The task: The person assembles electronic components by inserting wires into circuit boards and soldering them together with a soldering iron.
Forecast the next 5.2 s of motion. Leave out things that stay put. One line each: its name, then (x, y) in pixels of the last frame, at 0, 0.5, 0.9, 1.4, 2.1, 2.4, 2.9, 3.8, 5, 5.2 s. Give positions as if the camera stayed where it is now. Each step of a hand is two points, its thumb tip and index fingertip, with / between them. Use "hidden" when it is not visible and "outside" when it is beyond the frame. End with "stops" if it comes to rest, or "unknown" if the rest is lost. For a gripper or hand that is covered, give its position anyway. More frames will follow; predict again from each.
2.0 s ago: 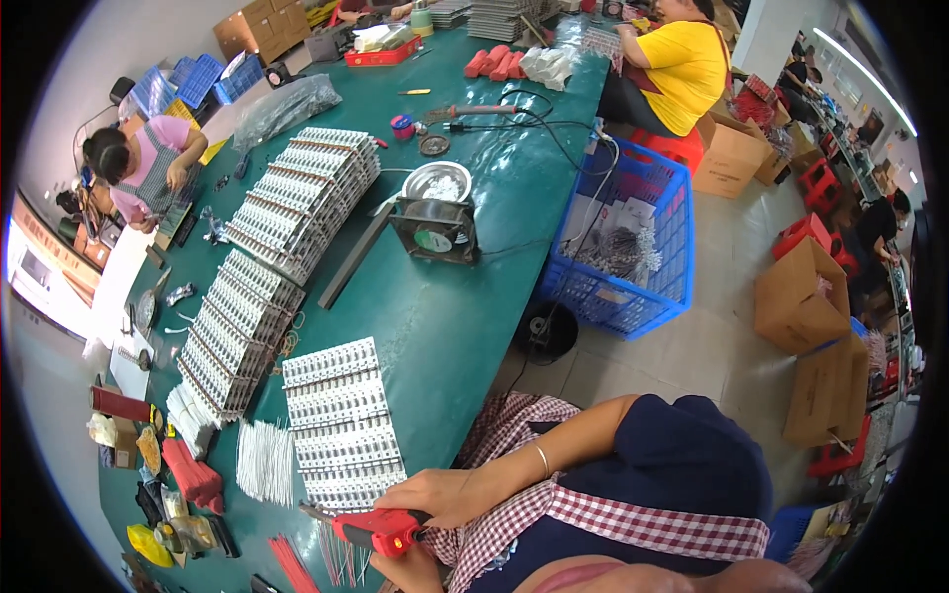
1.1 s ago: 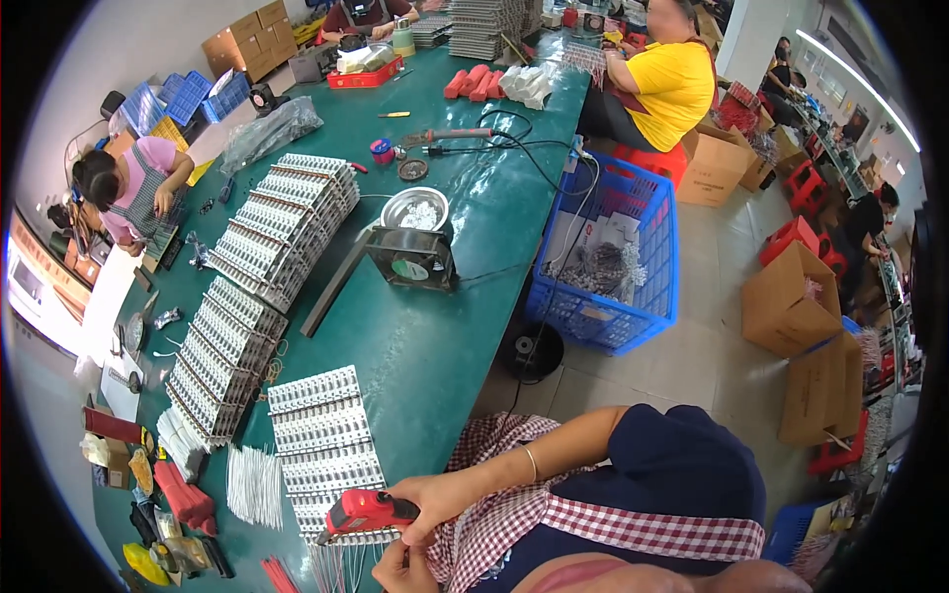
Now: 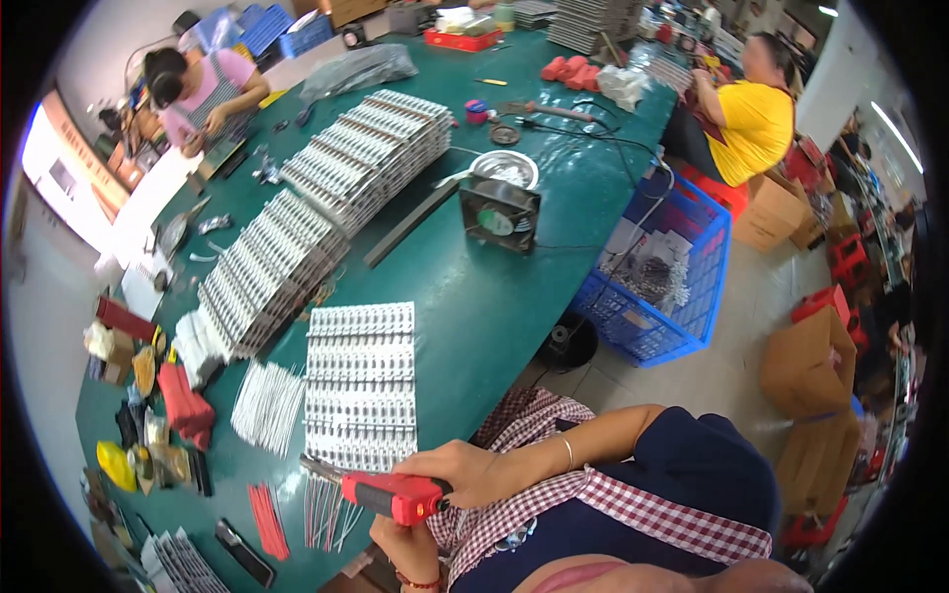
red soldering gun: (389, 494) (381, 520) (382, 514) (421, 426) (454, 423) (469, 430) (490, 433) (499, 423) (499, 430) (498, 433)
small bunch of red wires: hidden hidden hidden (392, 520) (334, 544) (338, 544) (341, 545) (343, 547) stops
left hand: (415, 503)/(410, 489) (406, 522)/(400, 508) (401, 520)/(392, 506) (389, 528)/(385, 520) (362, 510)/(346, 496) (368, 507)/(352, 491) (368, 504)/(353, 491) (370, 505)/(354, 491) stops
right hand: (434, 500)/(389, 472) (423, 520)/(382, 501) (425, 517)/(381, 497) (428, 464)/(409, 440) (463, 461)/(453, 439) (476, 472)/(467, 447) (502, 472)/(491, 463) (509, 473)/(495, 460) stops

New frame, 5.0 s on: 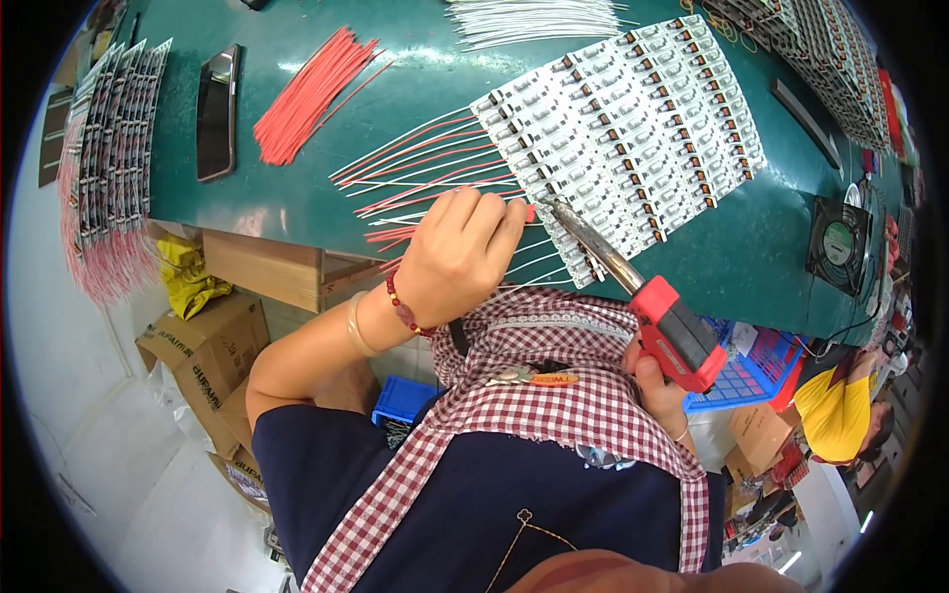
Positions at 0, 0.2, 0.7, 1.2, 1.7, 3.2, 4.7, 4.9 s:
red soldering gun: (672, 328) (666, 325) (677, 333) (673, 339) (676, 341) (683, 355) (687, 351) (677, 350)
small bunch of red wires: (397, 236) (398, 239) (398, 235) (404, 255) (404, 257) (409, 279) (413, 284) (415, 285)
left hand: (501, 232)/(518, 199) (503, 233)/(521, 200) (502, 233)/(519, 201) (517, 236)/(520, 214) (516, 238)/(522, 217) (517, 256)/(533, 227) (519, 265)/(537, 238) (522, 264)/(539, 239)
right hand: (625, 359)/(626, 337) (621, 358)/(625, 337) (627, 362)/(629, 337) (630, 373)/(636, 346) (631, 373)/(634, 351) (634, 384)/(634, 366) (646, 385)/(641, 365) (637, 382)/(635, 360)

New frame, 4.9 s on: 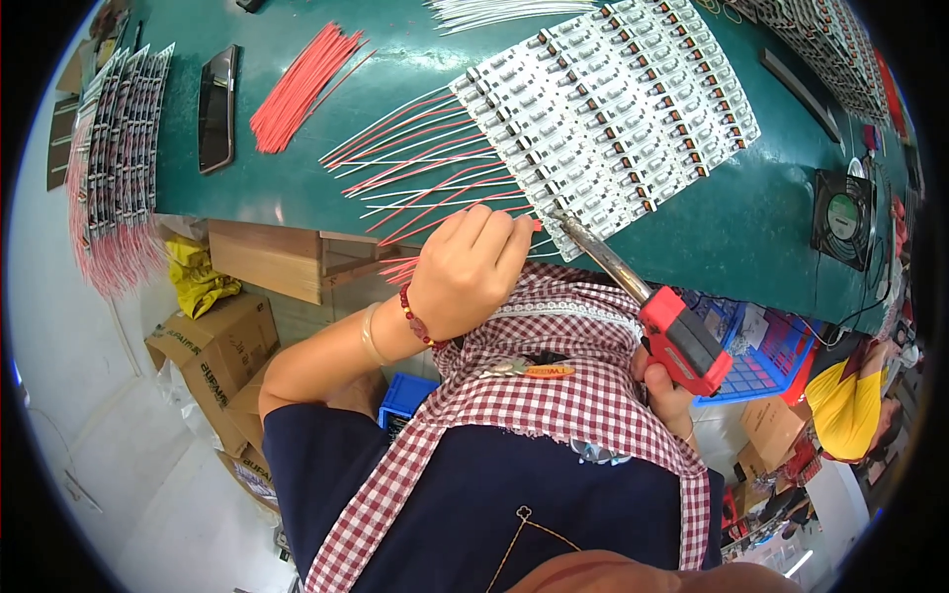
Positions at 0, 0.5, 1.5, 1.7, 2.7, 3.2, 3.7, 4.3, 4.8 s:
red soldering gun: (681, 335) (682, 340) (674, 339) (683, 348) (681, 350) (686, 352) (673, 349) (667, 351) (679, 355)
left hand: (509, 245)/(523, 219) (512, 244)/(522, 222) (523, 251)/(530, 231) (523, 249)/(530, 230) (522, 264)/(536, 241) stops
right hand: (639, 370)/(636, 346) (635, 372)/(634, 356) (635, 375)/(633, 362) (639, 378)/(638, 363) (643, 382)/(640, 366) (645, 382)/(643, 366) (633, 382)/(634, 370) (631, 381)/(634, 361) (636, 381)/(639, 368)

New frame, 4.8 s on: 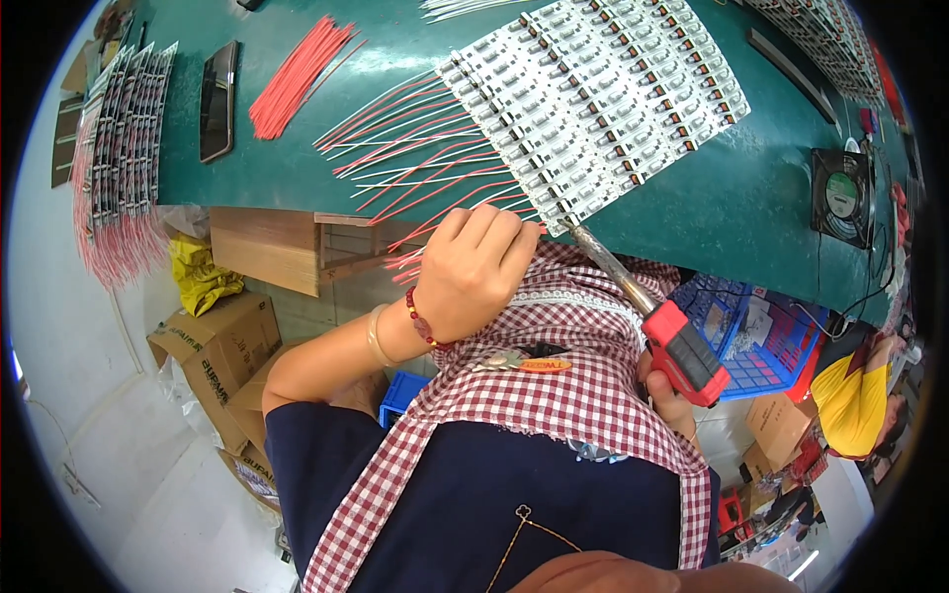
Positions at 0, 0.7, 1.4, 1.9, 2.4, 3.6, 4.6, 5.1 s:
red soldering gun: (681, 347) (678, 348) (698, 343) (728, 333) (735, 322) (788, 303) (804, 264) (806, 251)
small bunch of red wires: (406, 262) (417, 281) (342, 308) (339, 174) (407, 147) hidden hidden hidden
left hand: (513, 243)/(531, 225) (525, 250)/(536, 233) (445, 249)/(457, 239) (442, 140)/(439, 137) (402, 147)/(400, 145) outside outside outside
right hand: (636, 374)/(639, 361) (635, 375)/(640, 366) (663, 371)/(654, 360) (699, 362)/(693, 315) (705, 349)/(699, 302) (768, 324)/(754, 283) (790, 291)/(772, 268) (795, 278)/(773, 257)

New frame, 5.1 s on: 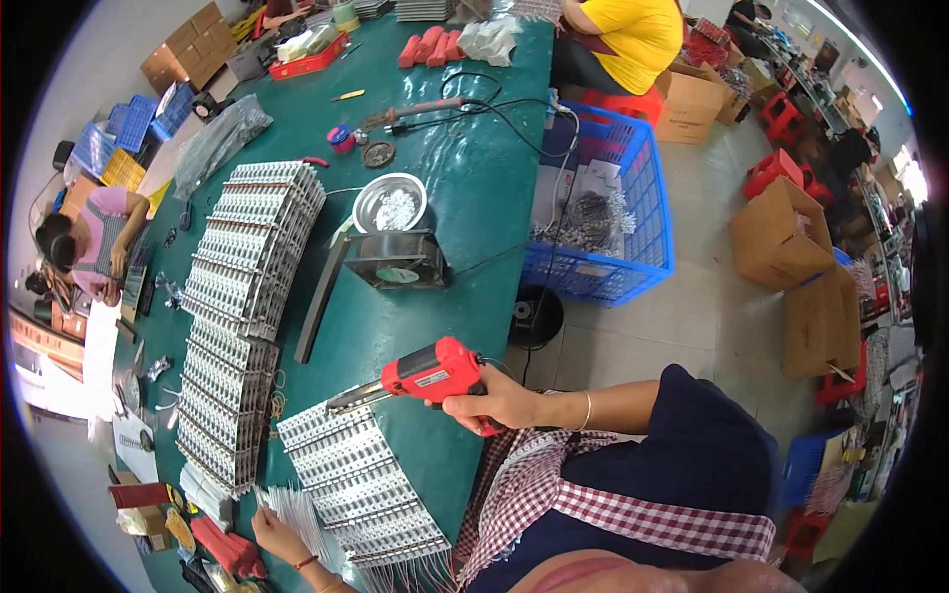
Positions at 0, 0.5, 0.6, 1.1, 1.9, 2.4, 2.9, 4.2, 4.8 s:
red soldering gun: (430, 372) (413, 378) (406, 386) (377, 435) (382, 448) (381, 441) (359, 457) (369, 484) (385, 484)
small bunch of white wires: (262, 501) (295, 524) (302, 529) (342, 553) (371, 553) (348, 581) (334, 586) (368, 589) (368, 589)
left hand: (264, 512)/(261, 508) (307, 586)/(309, 579) (306, 592)/(306, 583) (359, 560)/(354, 556) (372, 559)/(372, 558) outside/(320, 584) outside/(333, 583) (363, 549)/(350, 543) (365, 553)/(351, 544)
right hand: (445, 405)/(440, 410) (430, 410)/(418, 414) (426, 420)/(413, 423) (394, 454)/(379, 457) (399, 464)/(381, 468) (401, 458)/(387, 466) (383, 477)/(379, 485) (388, 510)/(391, 494) (415, 512)/(407, 501)

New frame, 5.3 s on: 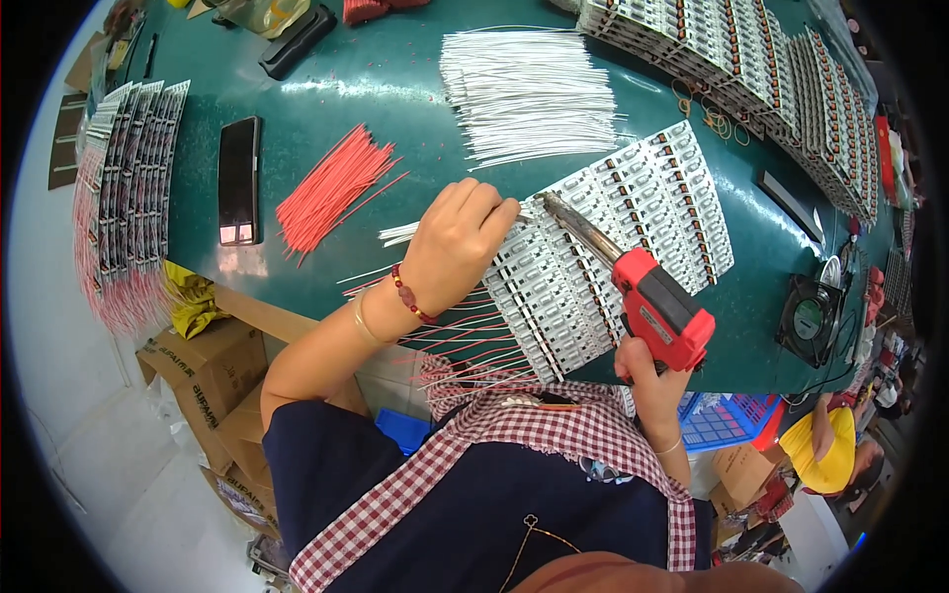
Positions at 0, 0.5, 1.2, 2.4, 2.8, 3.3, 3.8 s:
red soldering gun: (658, 304) (652, 304) (669, 317) (652, 325) (670, 336) (657, 345) (673, 349)
small bunch of white wires: (403, 231) (404, 232) (403, 233) (411, 231) (410, 221) (417, 243) (417, 245)
left hand: (488, 224)/(512, 207) (490, 224)/(512, 206) (498, 225)/(508, 207) (506, 238)/(516, 220) (504, 237)/(521, 215) (513, 258)/(523, 233) (511, 255)/(520, 232)
right hand: (617, 344)/(628, 324) (613, 344)/(623, 324) (627, 350)/(634, 335) (613, 363)/(621, 349) (632, 366)/(640, 334) (616, 377)/(619, 363) (629, 376)/(637, 346)

